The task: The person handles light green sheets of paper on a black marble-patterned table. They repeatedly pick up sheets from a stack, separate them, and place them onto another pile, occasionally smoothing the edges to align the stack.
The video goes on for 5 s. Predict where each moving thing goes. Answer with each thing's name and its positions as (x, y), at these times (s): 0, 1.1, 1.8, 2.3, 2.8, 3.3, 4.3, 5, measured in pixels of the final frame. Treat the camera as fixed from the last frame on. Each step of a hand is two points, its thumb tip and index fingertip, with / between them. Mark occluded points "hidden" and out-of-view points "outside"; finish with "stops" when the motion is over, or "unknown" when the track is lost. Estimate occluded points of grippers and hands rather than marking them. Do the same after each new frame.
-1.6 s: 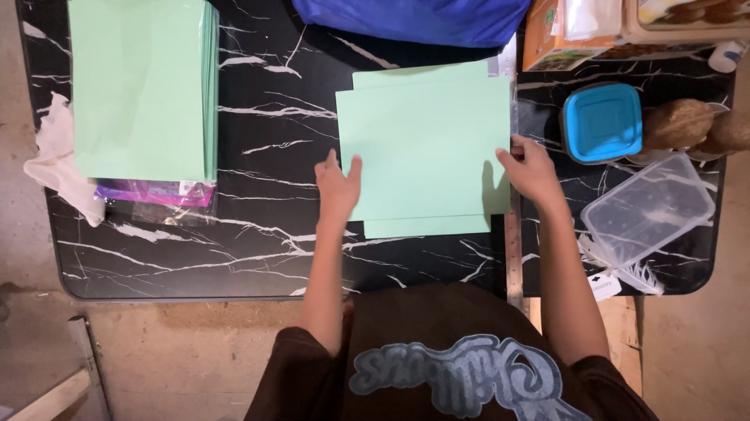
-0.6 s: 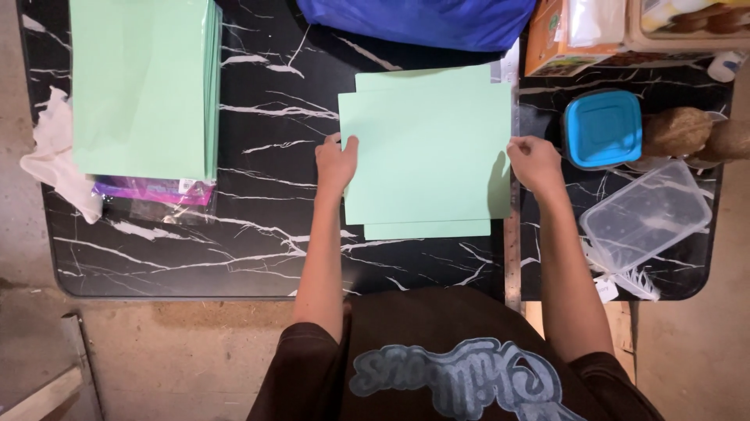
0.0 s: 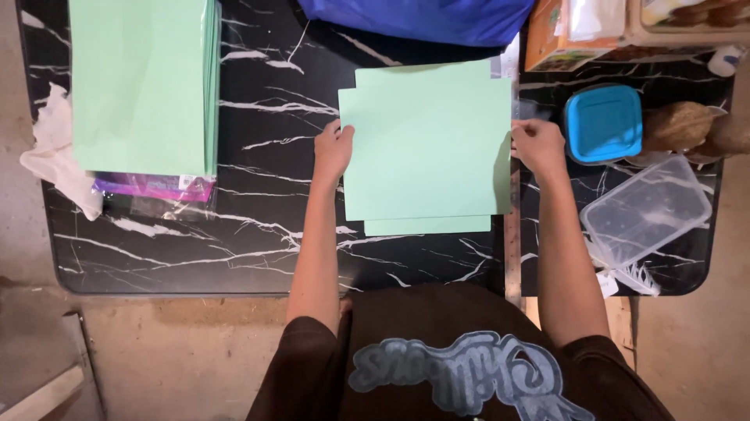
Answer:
left hand: (350, 124)/(343, 119) (354, 122)/(337, 97) (505, 107)/(515, 79) (505, 102)/(521, 73) (528, 109)/(539, 78) (324, 225)/(339, 209) (178, 170)/(177, 159) (150, 149)/(167, 162)
right hand: (516, 126)/(512, 123) (503, 225)/(512, 164) (497, 228)/(520, 187) (506, 219)/(522, 182) (495, 217)/(520, 175) (431, 183)/(448, 145) (297, 140)/(300, 115) (238, 159)/(253, 135)

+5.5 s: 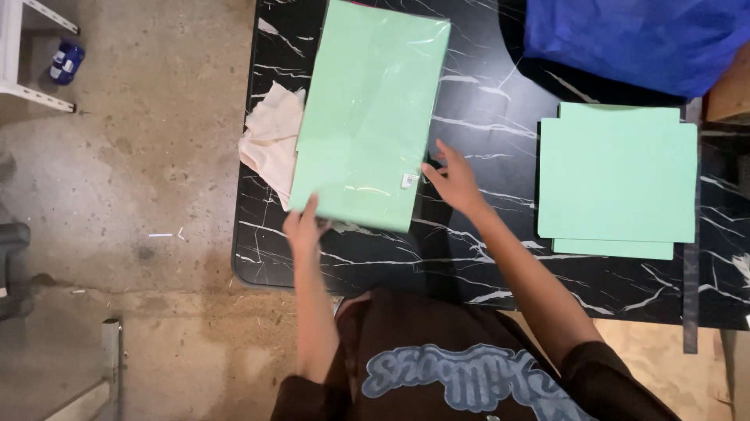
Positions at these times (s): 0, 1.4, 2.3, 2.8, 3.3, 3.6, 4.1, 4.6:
light green paper sheets: (366, 138) (483, 205) (501, 219) (480, 205) stops
left hand: (313, 196)/(315, 197) (342, 161)/(328, 134) (342, 173)/(347, 170) (350, 180)/(344, 161) (592, 147)/(601, 131) (590, 123)/(583, 99) (591, 120)/(589, 93) (597, 119)/(596, 97)
right hand: (423, 168)/(440, 143) (516, 224)/(543, 209) (536, 240)/(557, 228) (567, 238)/(567, 228) (629, 243)/(627, 235) (625, 251)/(624, 238) (617, 235)/(617, 222) (617, 225)/(595, 225)

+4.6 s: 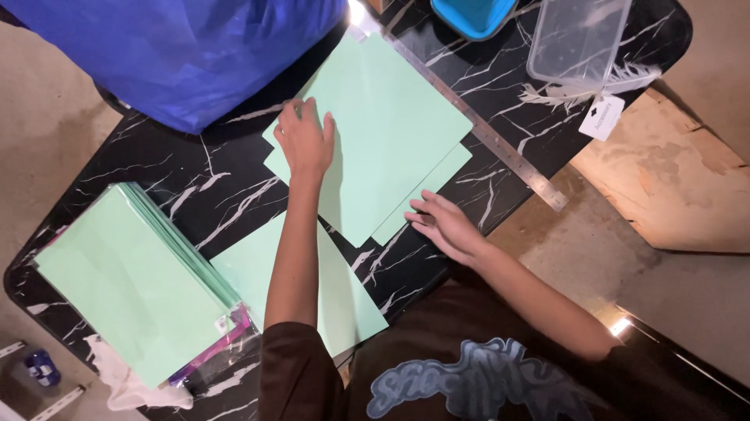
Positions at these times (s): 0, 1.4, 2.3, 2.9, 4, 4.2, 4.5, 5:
light green paper sheets: (300, 288) (300, 288) (298, 269) (313, 256) (306, 258) (306, 256) (303, 254) (309, 247)
left hand: (329, 118)/(310, 100) (308, 209)/(293, 204) (291, 287)/(251, 282) (294, 285)/(276, 278) (296, 304)/(267, 292) (296, 304)/(265, 291) (292, 301)/(268, 286) (217, 334)/(202, 332)
right hand: (421, 201)/(423, 193) (450, 115)/(457, 95) (395, 258)/(395, 240) (353, 277)/(366, 246) (367, 260)/(377, 233) (372, 253)/(385, 229) (365, 266)/(367, 253) (372, 263)/(358, 230)

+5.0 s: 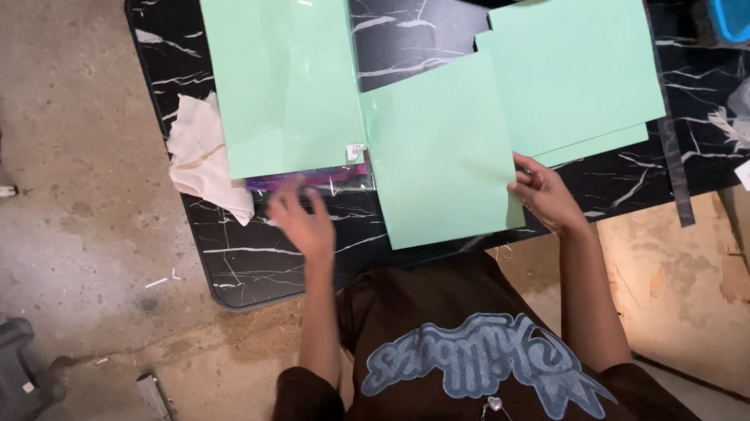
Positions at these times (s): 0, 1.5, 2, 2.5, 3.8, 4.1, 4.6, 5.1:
light green paper sheets: (442, 153) (450, 158) (446, 168) (445, 169) (445, 157) (449, 165) (530, 123) (532, 111)
light green paper sheet: (285, 72) (406, 211) (435, 175) (442, 162) hidden hidden hidden hidden
light green paper sheet: hidden hidden (270, 68) (275, 70) (456, 268) (444, 195) (516, 135) (524, 117)
left hand: (314, 191)/(304, 179) (405, 117)/(404, 117) (361, 113)/(365, 87) (272, 165)/(274, 144) (395, 207)/(382, 217) (423, 129)/(412, 133) (438, 120)/(399, 78) (440, 108)/(424, 95)
right hand: (508, 188)/(505, 154) (486, 173)/(485, 175) (482, 175)/(485, 176) (494, 168)/(489, 173) (493, 174)/(491, 170) (497, 168)/(488, 170) (556, 155)/(556, 141) (546, 141)/(557, 115)

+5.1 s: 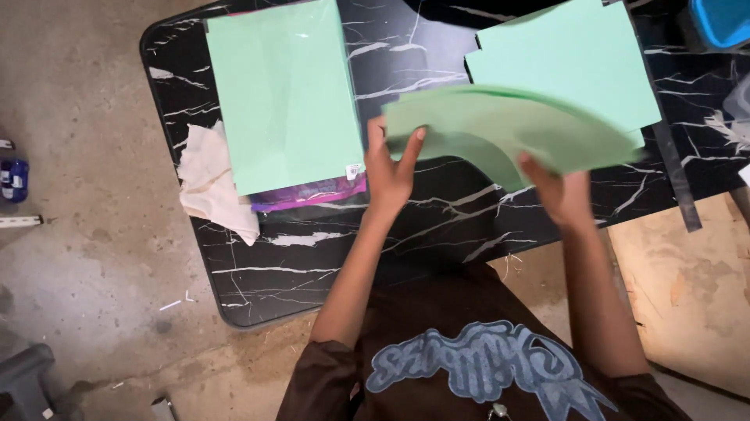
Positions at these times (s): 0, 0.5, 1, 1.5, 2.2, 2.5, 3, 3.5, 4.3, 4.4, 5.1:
light green paper sheets: (504, 131) (471, 154) (452, 170) (448, 171) (448, 177) (446, 172) (445, 182) (446, 181) (446, 176) (447, 178) (442, 186)
light green paper sheet: (498, 136) (470, 154) (451, 170) (447, 171) (447, 177) (446, 172) hidden hidden hidden hidden hidden
light green paper sheet: hidden (275, 92) (275, 92) (276, 116) (315, 235) (440, 283) (444, 184) (446, 181) (445, 176) (447, 178) hidden
light green paper sheet: hidden hidden hidden hidden hidden hidden (273, 117) (277, 112) (271, 121) (273, 145) (418, 134)
left hand: (421, 131)/(406, 119) (328, 179)/(322, 155) (274, 188)/(261, 162) (275, 205)/(266, 194) (331, 327)/(348, 316) (432, 249)/(443, 243) (415, 115)/(423, 110) (270, 192)/(236, 203) (266, 207)/(259, 198) (261, 230)/(259, 223) (441, 238)/(456, 218)
right hand: (523, 157)/(531, 132) (499, 175)/(502, 171) (478, 186)/(486, 181) (477, 188)/(485, 184) (474, 191)/(483, 184) (474, 193)/(483, 180) (474, 185)/(490, 184) (474, 183)/(483, 180) (471, 180)/(487, 178) (473, 181)/(480, 178) (475, 186)/(472, 183)

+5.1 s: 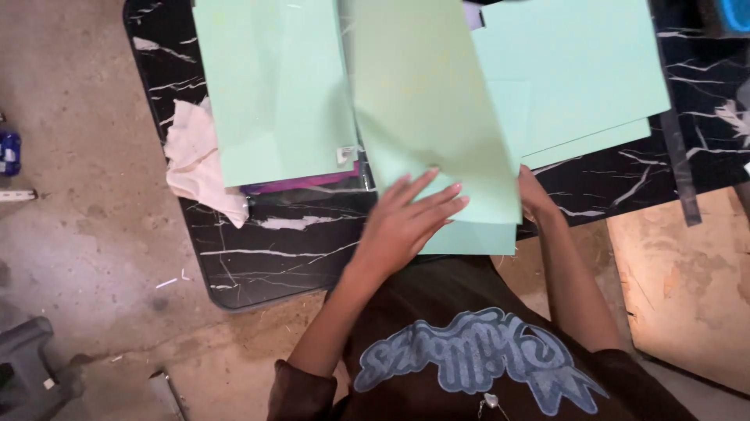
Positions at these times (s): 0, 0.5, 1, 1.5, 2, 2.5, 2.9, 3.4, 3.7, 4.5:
light green paper sheet: (434, 111) (456, 163) (460, 165) (462, 166) (460, 164) hidden hidden hidden hidden hidden
light green paper sheet: hidden (284, 76) (287, 81) (291, 104) (209, 254) (447, 154) (452, 174) (452, 168) (453, 169) hidden
light green paper sheet: hidden hidden hidden hidden hidden hidden (286, 88) (283, 94) (284, 108) (343, 198)
left hand: (451, 222)/(469, 201) (473, 256)/(486, 233) (267, 171)/(263, 178) (284, 185)/(288, 179) (142, 313)/(128, 289) (457, 249)/(476, 238) (466, 270)/(472, 248) (266, 172)/(273, 183) (264, 186)/(273, 182) (375, 308)/(385, 282)
right hand: (488, 172)/(485, 169) (486, 171)/(497, 166) (491, 172)/(496, 172) (490, 173)/(501, 172) (490, 170)/(498, 169) (494, 168)/(491, 174) (485, 178)/(498, 176) (486, 172)/(493, 170) (485, 174)/(494, 171) (496, 171)/(490, 165)

